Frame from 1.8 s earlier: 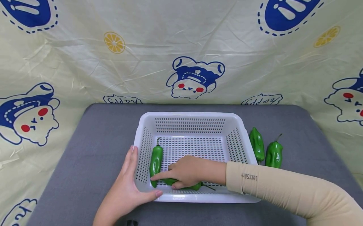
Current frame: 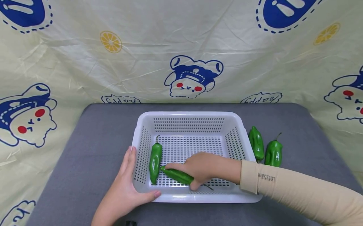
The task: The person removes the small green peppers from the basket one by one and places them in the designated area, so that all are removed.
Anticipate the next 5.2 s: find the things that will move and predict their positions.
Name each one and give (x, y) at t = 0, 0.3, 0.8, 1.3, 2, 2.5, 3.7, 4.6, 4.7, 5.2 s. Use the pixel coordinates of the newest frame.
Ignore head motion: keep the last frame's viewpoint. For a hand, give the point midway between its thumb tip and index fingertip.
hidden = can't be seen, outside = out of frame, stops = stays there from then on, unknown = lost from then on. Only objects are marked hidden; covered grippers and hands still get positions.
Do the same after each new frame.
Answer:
small green pepper: (180, 176) (181, 174) (181, 160) (182, 155) (183, 155) (183, 155) (183, 156) (207, 140) (217, 137) (267, 131)
right hand: (185, 177) (182, 175) (181, 167) (180, 159) (180, 159) (180, 159) (180, 159) (202, 145) (210, 141) (259, 133)

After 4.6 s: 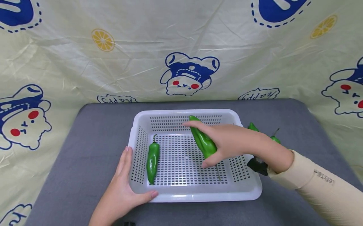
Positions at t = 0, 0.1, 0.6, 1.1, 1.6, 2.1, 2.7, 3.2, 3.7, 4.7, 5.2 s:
small green pepper: (203, 139) (213, 135) (263, 128) (274, 146) (268, 153) (264, 156) stops
right hand: (199, 143) (207, 139) (256, 130) (268, 144) (263, 152) (262, 129) (199, 124) (173, 137) (156, 152) (153, 157) (153, 157)

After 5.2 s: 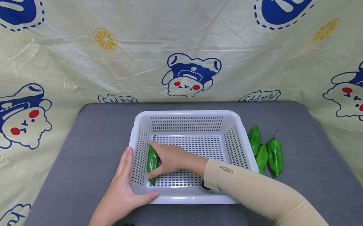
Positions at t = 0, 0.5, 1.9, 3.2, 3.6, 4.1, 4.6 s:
small green pepper: (153, 163) (153, 162) (155, 162) (161, 158) (195, 146) (246, 137) (272, 139)
right hand: (153, 157) (154, 157) (156, 158) (162, 151) (193, 137) (242, 128) (268, 128)

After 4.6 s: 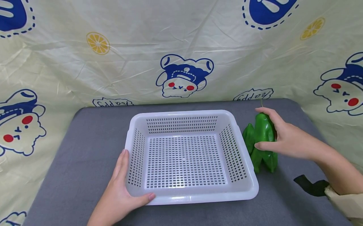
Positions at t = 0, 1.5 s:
small green pepper: (264, 136) (269, 155)
right hand: (261, 126) (262, 142)

